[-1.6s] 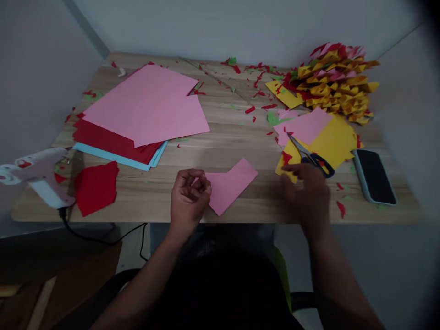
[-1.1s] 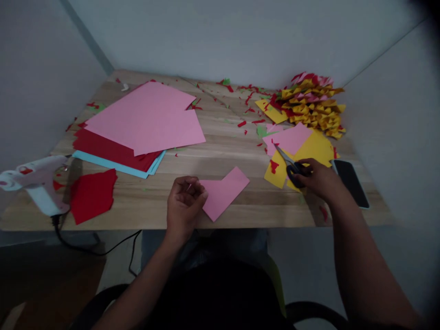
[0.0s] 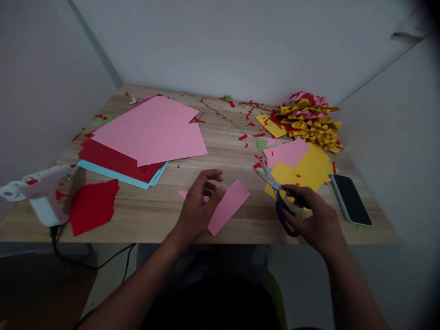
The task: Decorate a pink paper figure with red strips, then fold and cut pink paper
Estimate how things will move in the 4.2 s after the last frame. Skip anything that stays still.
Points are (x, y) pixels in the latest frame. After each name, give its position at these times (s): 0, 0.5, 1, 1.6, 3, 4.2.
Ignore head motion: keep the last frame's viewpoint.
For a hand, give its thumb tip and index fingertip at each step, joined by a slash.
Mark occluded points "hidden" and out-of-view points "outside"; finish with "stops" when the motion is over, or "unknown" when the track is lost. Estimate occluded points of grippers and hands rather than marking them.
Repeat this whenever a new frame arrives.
black-handled scissors: (280, 194) (257, 222) (286, 177) (291, 181) stops
folded pink paper sheet: (223, 206) (223, 206) (218, 202) (219, 207) (220, 205) (222, 195)
left hand: (225, 190)/(223, 176) (227, 192)/(203, 176) (227, 240)/(233, 217) (202, 244)/(217, 228) (208, 189)/(207, 181) (208, 208)/(210, 195)
right hand: (282, 207)/(284, 188) (262, 236)/(261, 212) (288, 185)/(292, 175) (245, 231)/(243, 207) (237, 203)/(235, 192) (242, 210)/(238, 212)

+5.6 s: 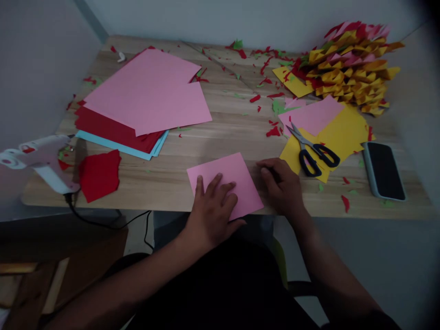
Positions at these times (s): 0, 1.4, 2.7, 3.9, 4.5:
folded pink paper sheet: (226, 184) (221, 189) (221, 173) stops
left hand: (243, 219)/(235, 204) (227, 193)/(228, 166) (231, 183)/(229, 156) unknown
right hand: (264, 170)/(257, 167) (228, 189)/(229, 165) (232, 204)/(231, 206) (234, 204)/(232, 206) (240, 206)/(233, 204)

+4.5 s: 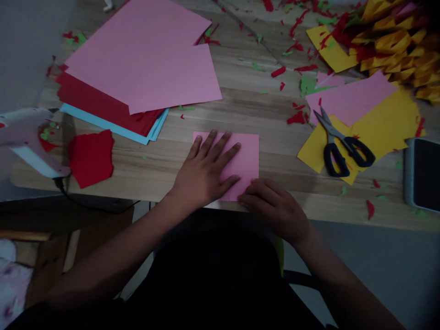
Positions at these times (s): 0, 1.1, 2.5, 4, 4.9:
left hand: (238, 178)/(238, 145) (240, 180)/(239, 145) (237, 192)/(238, 145) (237, 193)/(238, 145) (249, 178)/(254, 153)
right hand: (248, 204)/(240, 201) (262, 182)/(248, 172) (254, 192)/(255, 163) (255, 156)/(258, 130) (255, 201)/(251, 194)

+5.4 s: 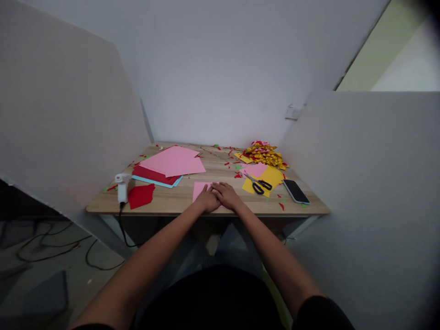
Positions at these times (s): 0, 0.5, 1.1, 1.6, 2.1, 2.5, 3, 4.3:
left hand: (222, 204)/(223, 194) (223, 203)/(223, 194) (226, 206)/(228, 198) (221, 195)/(221, 186) (223, 199)/(223, 189) (222, 197)/(222, 188) (223, 198)/(223, 188) (223, 192)/(221, 175)
right hand: (212, 194)/(210, 187) (216, 192)/(218, 187) (219, 192)/(221, 188) (227, 185)/(230, 180) (220, 189)/(222, 182) (222, 199)/(222, 193) (228, 205)/(229, 199) (222, 193)/(224, 185)

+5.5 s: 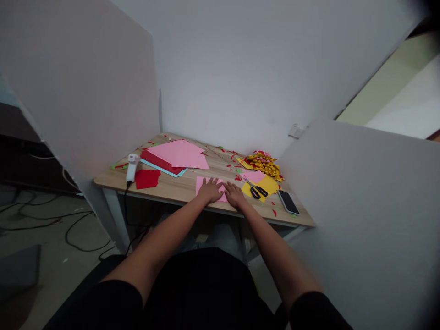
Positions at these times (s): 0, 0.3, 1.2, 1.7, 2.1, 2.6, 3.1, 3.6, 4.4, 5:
left hand: (222, 193)/(222, 184) (222, 192)/(222, 184) (219, 179)/(216, 173) (220, 187)/(219, 181) (221, 193)/(222, 186) (221, 191)/(222, 183) (222, 192)/(222, 184) (221, 191)/(221, 182) stops
right hand: (223, 195)/(224, 187) (222, 193)/(223, 186) (216, 198)/(220, 192) (231, 196)/(235, 193) (231, 189)/(234, 187) (230, 188)/(234, 186) (231, 190)/(235, 188) (232, 192)/(235, 190) (229, 190)/(233, 187) (228, 190)/(233, 188)

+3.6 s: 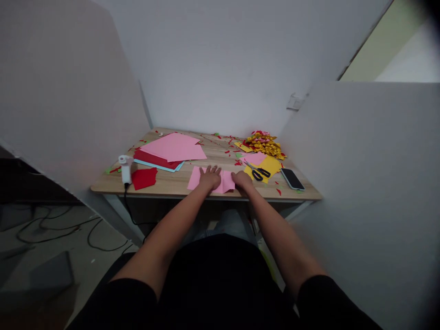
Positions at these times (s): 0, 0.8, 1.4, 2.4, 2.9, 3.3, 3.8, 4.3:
black-handled scissors: (256, 171) (256, 171) (256, 171) (256, 171) (256, 171) (256, 169) (255, 169) (244, 198)
small pink paper strip: hidden (226, 173) (227, 174) (232, 174) (240, 167) stops
left hand: (221, 179)/(220, 170) (219, 181)/(219, 173) (219, 180)/(217, 172) (219, 179)/(217, 171) (219, 177)/(217, 172) (219, 190)/(220, 184) (208, 186)/(219, 204) (196, 187)/(204, 204)
right hand: (232, 178)/(236, 176) (230, 176)/(233, 173) (229, 177)/(233, 174) (232, 179)/(236, 176) (238, 170)/(241, 167) (247, 172)/(251, 167) (258, 166)/(261, 164) (240, 196)/(238, 194)

